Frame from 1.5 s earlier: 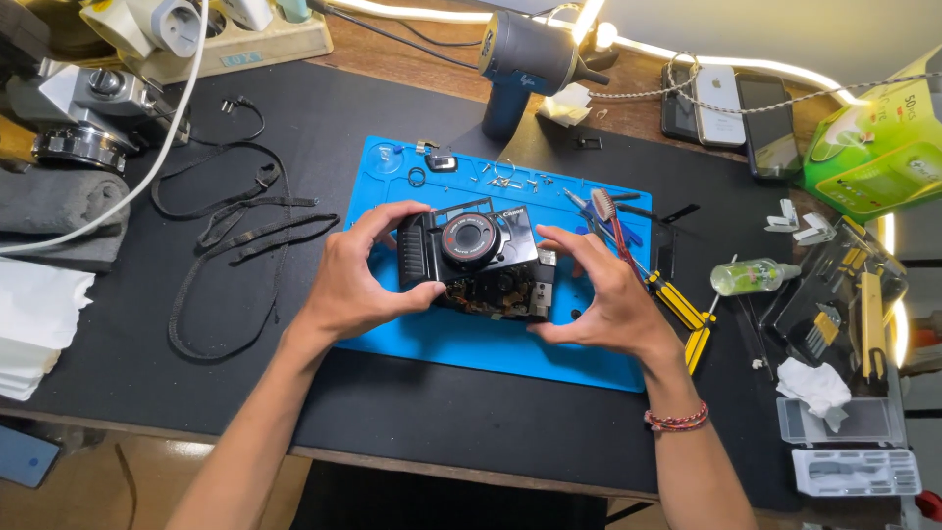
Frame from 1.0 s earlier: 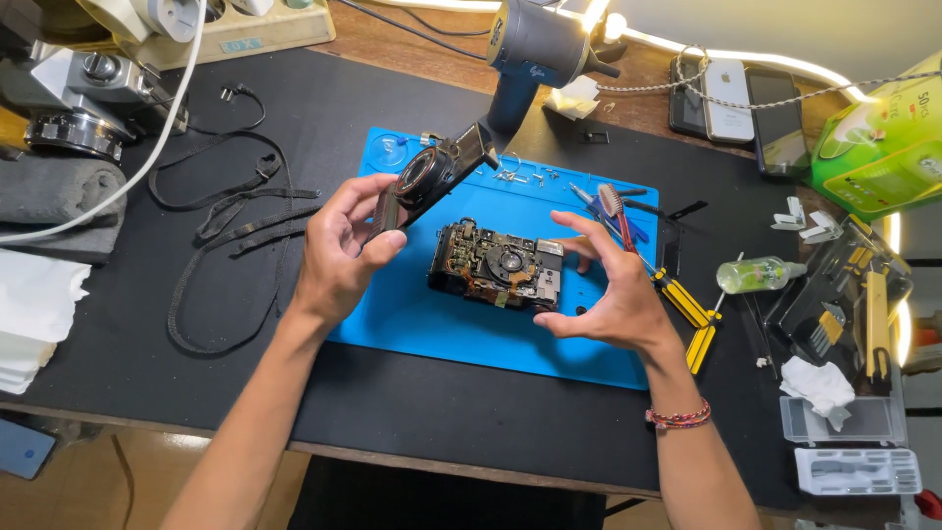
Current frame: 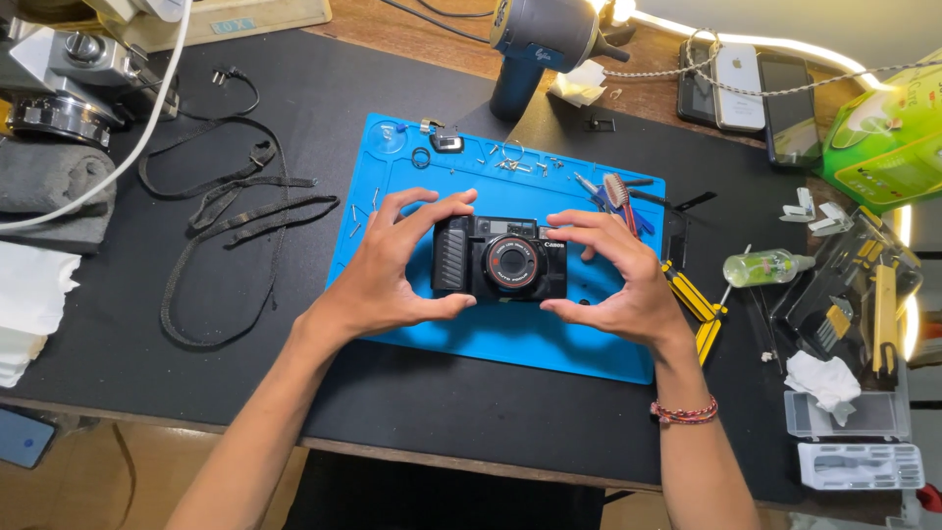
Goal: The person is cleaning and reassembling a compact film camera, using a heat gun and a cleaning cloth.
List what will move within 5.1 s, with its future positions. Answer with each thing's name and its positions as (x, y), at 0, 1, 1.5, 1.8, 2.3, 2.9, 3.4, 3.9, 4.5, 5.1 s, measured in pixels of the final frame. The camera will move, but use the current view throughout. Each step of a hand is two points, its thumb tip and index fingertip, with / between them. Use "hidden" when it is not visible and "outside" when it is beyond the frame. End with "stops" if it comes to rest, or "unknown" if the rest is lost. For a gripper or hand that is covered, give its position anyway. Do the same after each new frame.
black camera front cover with lens ring: (500, 259) (492, 249) (501, 260) (515, 250) (515, 246) (527, 239) (532, 234) (531, 237) (533, 238) (551, 240)
left hand: (473, 303)/(472, 212) (464, 296)/(462, 199) (476, 304)/(474, 211) (495, 289)/(475, 205) (493, 271)/(470, 215) (496, 249)/(480, 216) (479, 211)/(500, 227) (471, 213)/(496, 223) (472, 214)/(498, 215) (481, 282)/(492, 187)
right hand: (537, 305)/(542, 237) (579, 265)/(583, 193) (543, 306)/(553, 224) (572, 286)/(571, 230) (587, 271)/(567, 232) (617, 237)/(579, 243) (612, 223)/(566, 249) (615, 230)/(527, 268) (614, 236)/(532, 265) (610, 278)/(598, 231)

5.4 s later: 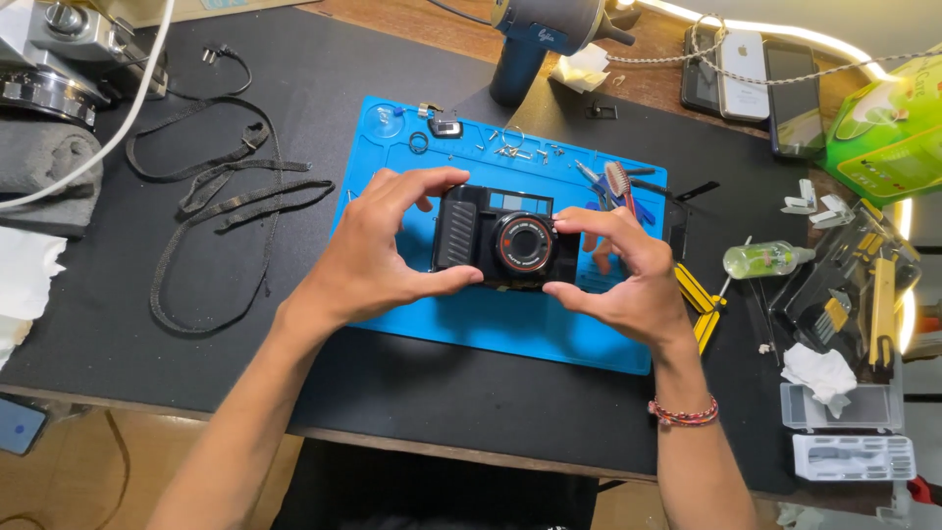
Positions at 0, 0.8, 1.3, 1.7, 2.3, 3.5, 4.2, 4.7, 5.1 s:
black camera front cover with lens ring: (506, 236) (499, 245) (499, 246) (500, 246) (503, 232) (506, 249) (505, 249) (504, 235) (527, 228)
compact film camera body: (500, 265) (495, 257) (496, 257) (497, 254) (499, 237) (500, 224) (499, 223) (491, 213) (499, 213)
left hand: (475, 280)/(465, 182) (450, 284)/(459, 194) (453, 284)/(458, 196) (441, 285)/(454, 192) (437, 261)/(459, 176) (467, 274)/(439, 228) (463, 267)/(438, 238) (458, 249)/(423, 191) (499, 248)/(440, 191)
right hand: (545, 286)/(562, 227) (538, 287)/(540, 235) (541, 287)/(544, 240) (538, 292)/(544, 208) (538, 277)/(549, 208) (537, 272)/(550, 243) (538, 270)/(551, 246) (539, 258)/(550, 217) (557, 242)/(570, 196)

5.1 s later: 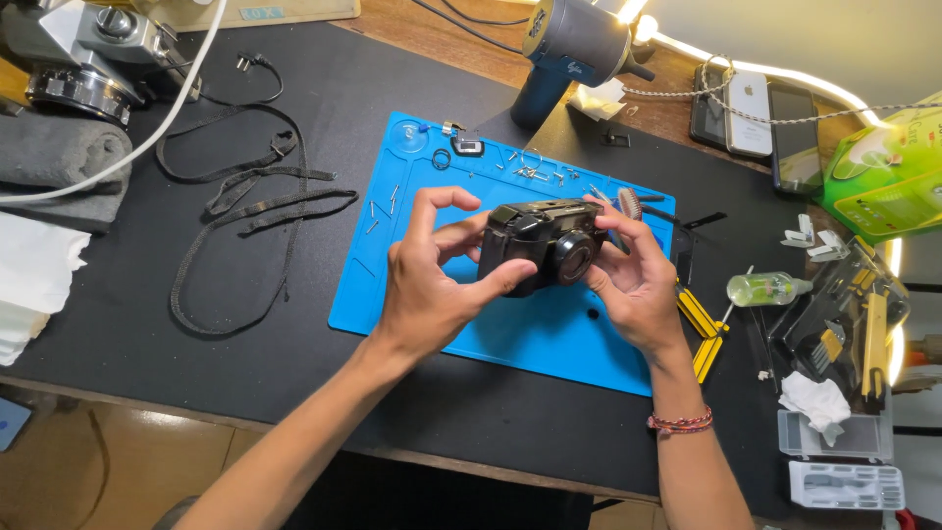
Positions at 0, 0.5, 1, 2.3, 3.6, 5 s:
black camera front cover with lens ring: (553, 249) (557, 244) (537, 247) (537, 251) (536, 253) (503, 268)
compact film camera body: (537, 236) (539, 234) (535, 224) (537, 229) (536, 233) (514, 248)
left hand: (530, 267)/(476, 210) (541, 284)/(499, 208) (508, 256)/(489, 189) (509, 257)/(491, 195) (509, 261)/(493, 203) (446, 215)/(475, 197)
right hand: (577, 263)/(592, 220) (582, 266)/(603, 214) (559, 267)/(606, 207) (563, 273)/(593, 210) (572, 261)/(590, 215) (551, 333)/(574, 244)

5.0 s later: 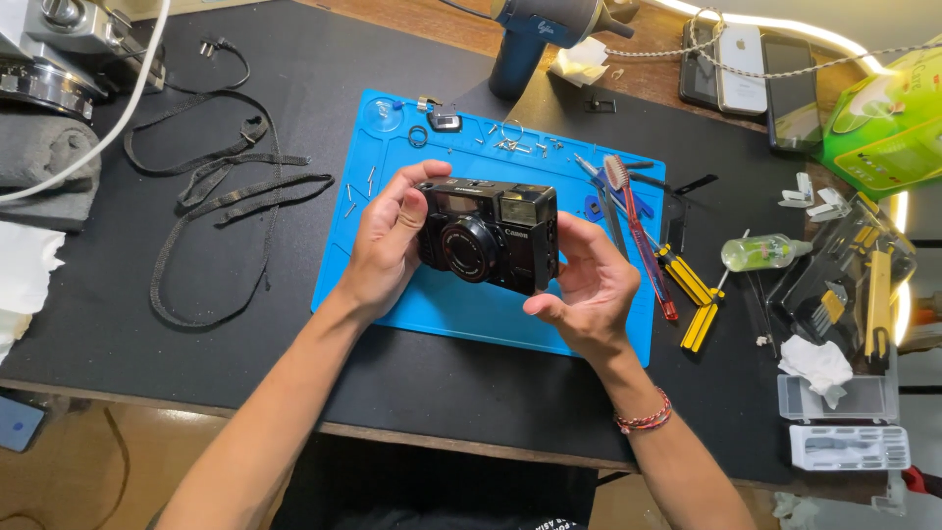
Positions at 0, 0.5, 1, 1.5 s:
left hand: (414, 191)/(447, 172) (445, 210)/(449, 170) (445, 215)/(450, 173) (496, 254)/(477, 197)
right hand: (529, 307)/(552, 214) (547, 241)/(551, 192) (549, 243)/(550, 191) (533, 259)/(537, 208)

